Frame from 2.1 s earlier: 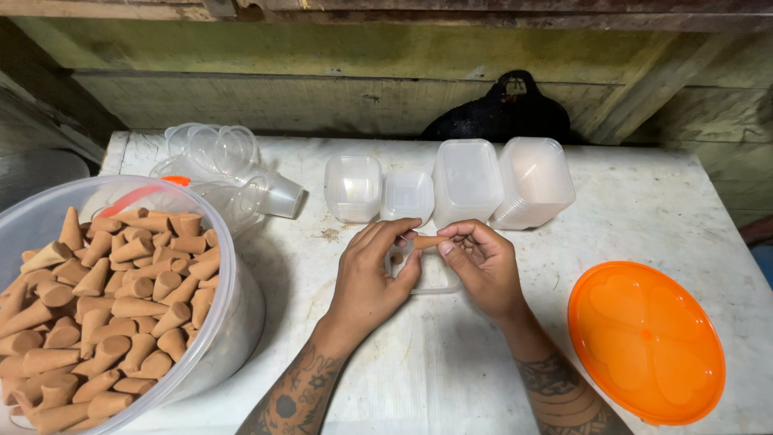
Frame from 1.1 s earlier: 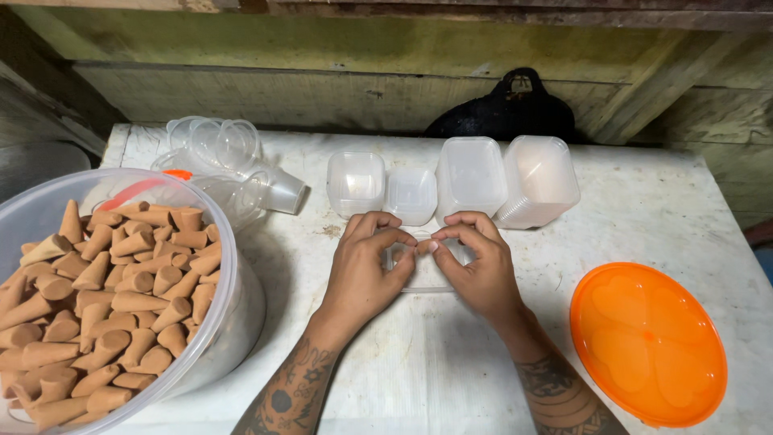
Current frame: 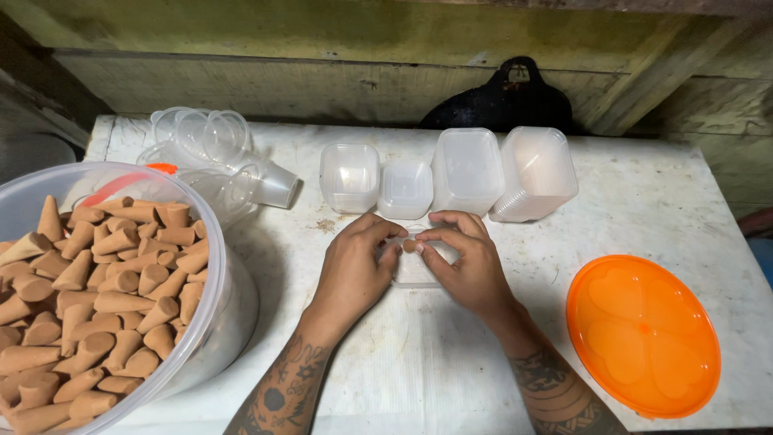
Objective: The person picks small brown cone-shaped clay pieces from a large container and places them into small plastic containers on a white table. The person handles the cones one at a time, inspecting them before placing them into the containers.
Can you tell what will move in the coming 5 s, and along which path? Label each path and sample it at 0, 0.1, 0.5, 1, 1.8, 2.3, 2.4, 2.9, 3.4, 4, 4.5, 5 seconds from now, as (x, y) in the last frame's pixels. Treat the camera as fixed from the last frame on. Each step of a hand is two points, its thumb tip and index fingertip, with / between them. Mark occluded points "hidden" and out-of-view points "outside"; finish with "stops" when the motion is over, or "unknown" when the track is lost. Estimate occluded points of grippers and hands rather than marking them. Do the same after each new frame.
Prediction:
small brown clay cone: hidden hidden hidden hidden hidden hidden hidden hidden hidden (143, 293) (154, 296) (299, 183)
left hand: (395, 248)/(405, 236) (396, 248)/(405, 236) (397, 248)/(406, 238) (403, 254)/(409, 242) (387, 245)/(391, 240) (316, 266)/(325, 264) (271, 295)/(285, 293) (31, 307)/(32, 303) (90, 322)/(101, 303) (91, 325)/(116, 307) (97, 302)/(105, 276) (249, 193)/(246, 170)
right hand: (422, 248)/(420, 240) (421, 248)/(420, 240) (420, 251)/(417, 246) (428, 244)/(423, 235) (417, 242)/(415, 238) (361, 233)/(359, 233) (343, 240)/(341, 242) (219, 302)/(213, 301) (132, 294)/(123, 279) (144, 316)/(139, 282) (156, 304)/(138, 273) (306, 192)/(293, 161)

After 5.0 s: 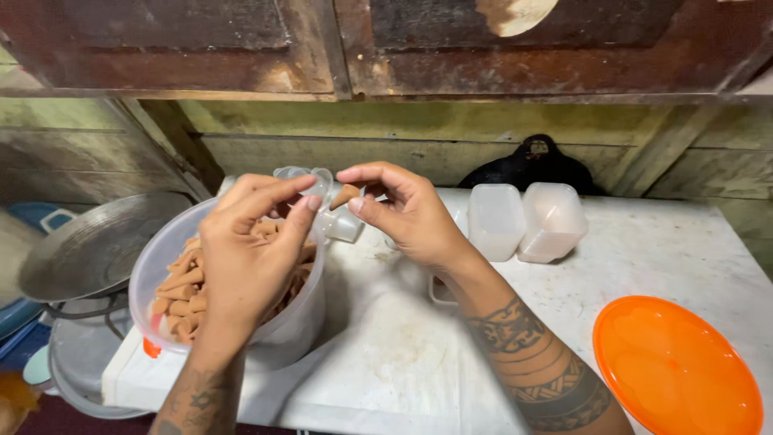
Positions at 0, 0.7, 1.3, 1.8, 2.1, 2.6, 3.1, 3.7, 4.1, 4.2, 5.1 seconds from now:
small brown clay cone: (345, 195) (449, 213) (472, 240) (472, 242) (472, 242) (473, 241) (469, 243) (468, 242) (468, 241) (469, 241) (471, 246)
shallow clear plastic container: (449, 289) (449, 289) (449, 289) (462, 271) (461, 270) (452, 268) stops
left hand: (312, 195)/(312, 178) (435, 223)/(434, 210) (453, 240)/(460, 233) (433, 250)/(432, 239) (431, 257)/(432, 241) (419, 259)/(418, 244) (430, 247)/(428, 230) (450, 245)/(455, 236) stops
right hand: (351, 201)/(341, 178) (456, 222)/(455, 200) (478, 253)/(480, 232) (480, 249)/(481, 231) (480, 249)/(481, 231) (480, 248)/(482, 231) (474, 251)/(476, 232) (474, 254)/(477, 233) (478, 250)/(479, 233) (480, 246)/(479, 233) (488, 241)/(478, 253)

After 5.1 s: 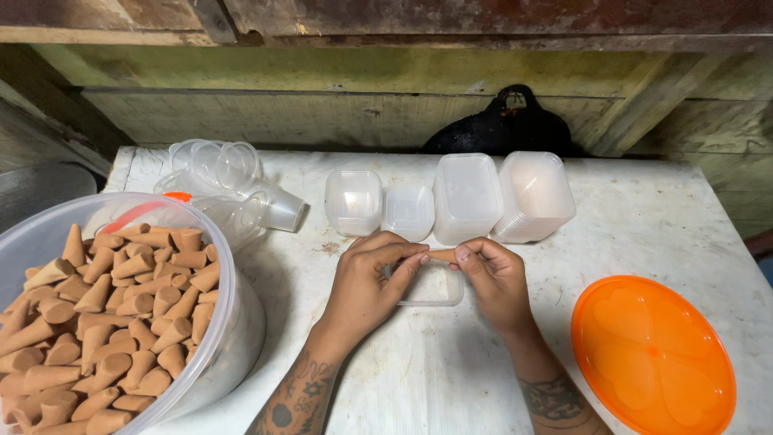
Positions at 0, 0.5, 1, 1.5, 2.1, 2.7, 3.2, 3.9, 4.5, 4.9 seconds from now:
left hand: (422, 256)/(429, 250) (422, 254)/(427, 247) (420, 256)/(425, 249) (428, 260)/(433, 255) (421, 254)/(426, 250) (403, 252)/(430, 238) (403, 257)/(428, 234) (403, 252)/(426, 229) (411, 256)/(428, 230) (423, 255)/(431, 241)
right hand: (463, 246)/(452, 259) (463, 247)/(454, 255) (445, 263)/(451, 247) (441, 269)/(448, 247) (448, 267)/(451, 251) (438, 273)/(444, 250) (436, 272)/(444, 250) (446, 264)/(449, 250) (469, 247)/(454, 252) (469, 247)/(451, 249)

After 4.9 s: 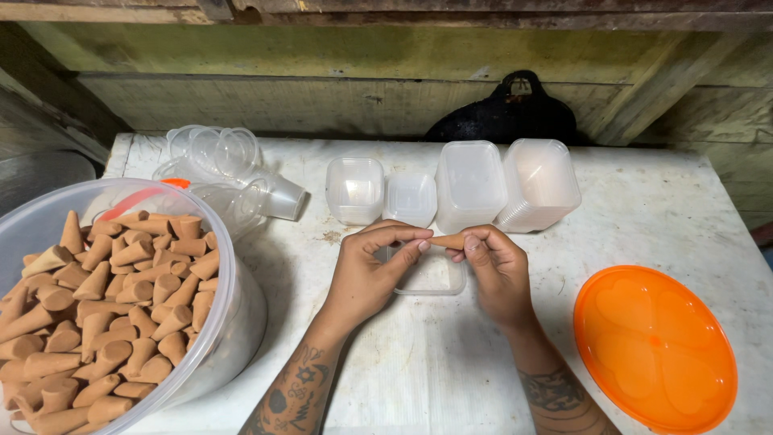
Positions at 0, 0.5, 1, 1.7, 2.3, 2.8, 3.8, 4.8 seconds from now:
small brown clay cone: (448, 242) (443, 245) (448, 234) (453, 230) (496, 211) (484, 217) (450, 244) (441, 246)
left hand: (425, 244)/(433, 230) (424, 239)/(428, 230) (419, 236)/(418, 210) (414, 236)/(417, 215) (415, 235)/(418, 217) (414, 235)/(417, 217) (414, 236)/(418, 218) (423, 247)/(425, 237)
right hand: (471, 236)/(453, 238) (444, 257)/(449, 236) (450, 246)/(454, 233) (467, 239)/(453, 240) (512, 212)/(485, 223) (501, 227)/(471, 227) (443, 256)/(457, 237) (441, 257)/(450, 238)

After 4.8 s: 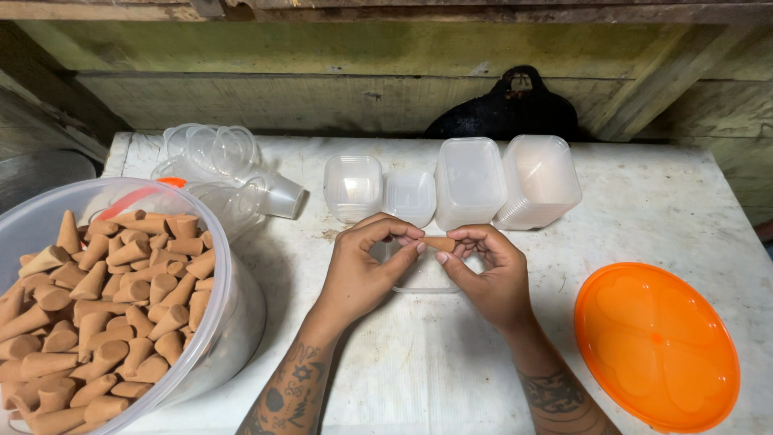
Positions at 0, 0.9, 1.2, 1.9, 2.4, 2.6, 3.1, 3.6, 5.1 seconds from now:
small brown clay cone: (440, 244) (466, 274) (461, 270) (465, 258) (462, 253) (462, 254) (464, 258) (464, 262) (461, 268)
left hand: (421, 245)/(423, 235) (445, 271)/(448, 263) (440, 270)/(443, 260) (444, 269)/(444, 259) (441, 260)/(442, 257) (442, 258)/(441, 259) (442, 264)/(444, 258) stops
right hand: (440, 255)/(449, 235) (542, 221)/(460, 197) (544, 219)/(460, 197) (552, 218)/(465, 192) stops

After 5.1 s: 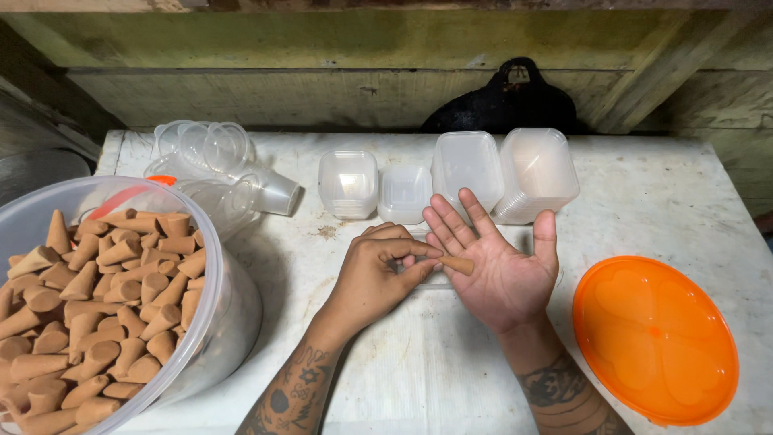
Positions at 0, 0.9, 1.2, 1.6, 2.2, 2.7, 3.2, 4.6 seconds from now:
small brown clay cone: (458, 263) (460, 260) (459, 257) (460, 254) (459, 250) (454, 246) (450, 240) (454, 250)
left hand: (437, 266)/(439, 254) (439, 266)/(439, 255) (439, 266)/(439, 255) (439, 263)/(439, 254) (436, 258)/(438, 252) (435, 252)/(435, 252) (428, 244)/(429, 253) (435, 258)/(435, 249)

